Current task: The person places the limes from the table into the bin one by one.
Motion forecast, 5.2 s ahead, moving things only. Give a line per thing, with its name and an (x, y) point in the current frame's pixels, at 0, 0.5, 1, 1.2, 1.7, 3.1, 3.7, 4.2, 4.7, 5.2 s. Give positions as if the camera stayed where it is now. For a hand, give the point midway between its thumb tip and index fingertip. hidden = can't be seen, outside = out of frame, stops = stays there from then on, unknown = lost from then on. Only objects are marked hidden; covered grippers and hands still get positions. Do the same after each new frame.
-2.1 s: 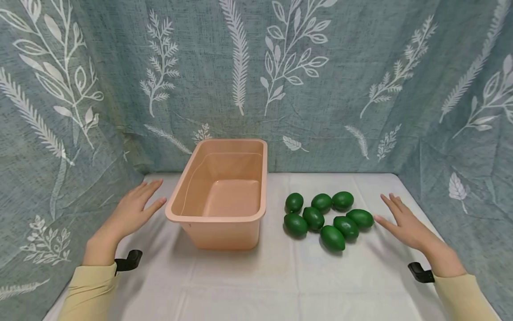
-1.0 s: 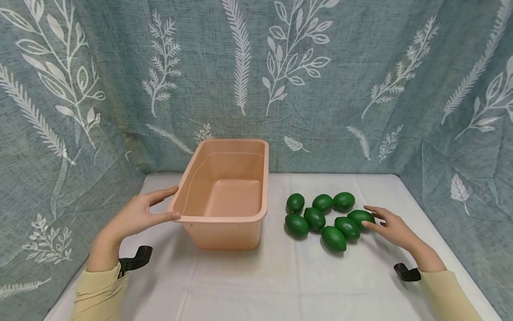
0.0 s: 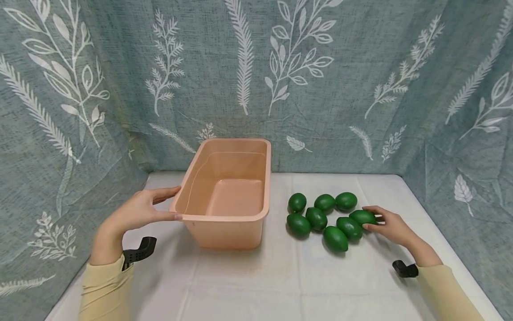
green lime: (363, 218) (364, 219) (365, 205) (357, 195) (333, 176) (243, 166) (235, 214) hidden hidden hidden
right hand: (349, 214) (349, 214) (350, 201) (345, 191) (322, 172) (232, 161) (225, 160) (252, 165) (283, 179) (311, 191)

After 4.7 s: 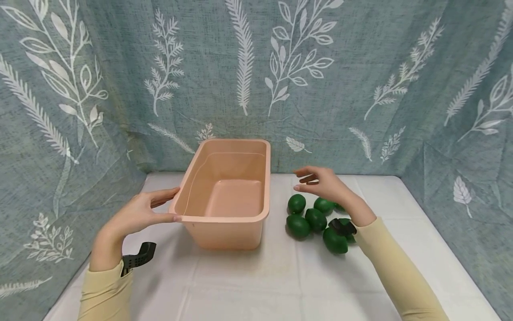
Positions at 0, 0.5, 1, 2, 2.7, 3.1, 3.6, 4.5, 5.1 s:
green lime: (340, 207) (340, 207) (340, 207) (345, 203) (347, 200) (345, 191) (334, 182) (301, 167) (274, 165)
right hand: (282, 180) (310, 192) (331, 194) (328, 198) (331, 195) (329, 186) (319, 178) (286, 165) (260, 163)

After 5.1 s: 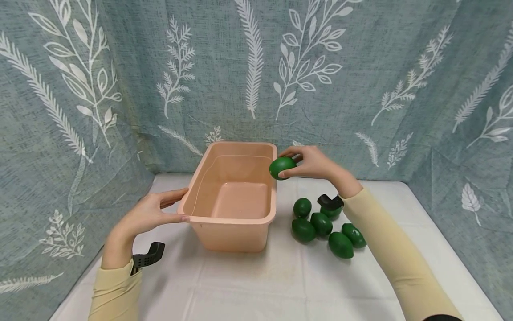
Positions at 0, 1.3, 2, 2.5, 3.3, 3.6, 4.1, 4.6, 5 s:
green lime: (283, 168) hidden (217, 217) stops
right hand: (268, 166) (242, 166) (279, 178) (302, 190) (335, 211) (339, 218) (338, 227) (339, 228) (338, 221)

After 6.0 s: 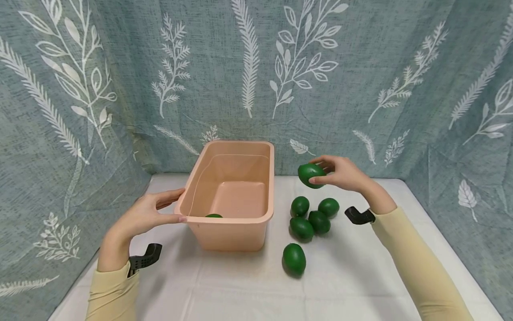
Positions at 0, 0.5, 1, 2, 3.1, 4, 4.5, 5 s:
green lime: (312, 176) (280, 161) (254, 161) hidden hidden hidden hidden hidden
right hand: (297, 172) (267, 159) (241, 158) (246, 163) (287, 204) (291, 235) (287, 245) (283, 249)

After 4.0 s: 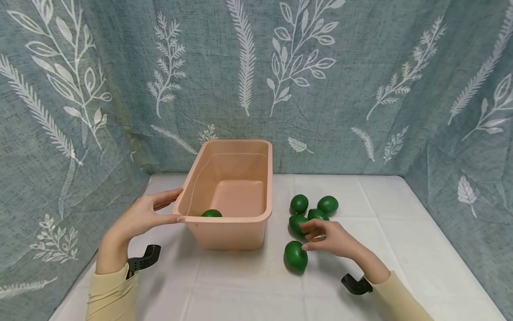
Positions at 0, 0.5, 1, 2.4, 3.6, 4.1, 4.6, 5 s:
green lime: (296, 256) (296, 256) (295, 257) (302, 227) (287, 184) (267, 172) (244, 168) (229, 169)
right hand: (290, 234) (286, 245) (282, 248) (289, 220) (275, 178) (257, 167) (235, 163) (222, 161)

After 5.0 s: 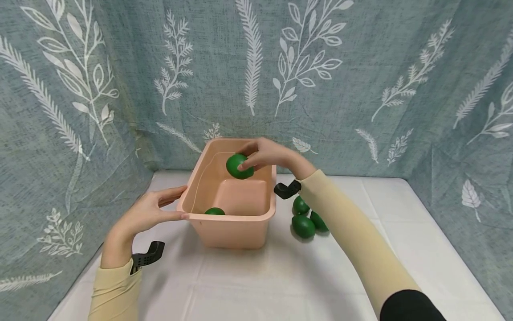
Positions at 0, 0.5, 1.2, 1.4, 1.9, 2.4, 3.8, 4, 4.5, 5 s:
green lime: (240, 166) (266, 191) stops
green lime: (332, 206) (332, 206) (332, 206) (332, 206) (332, 206) (332, 206) (334, 207) (334, 207) (338, 198) (336, 189)
right hand: (228, 160) (245, 155) (283, 167) (294, 172) (313, 182) (321, 192) (318, 202) (319, 202) (324, 194) (321, 184)

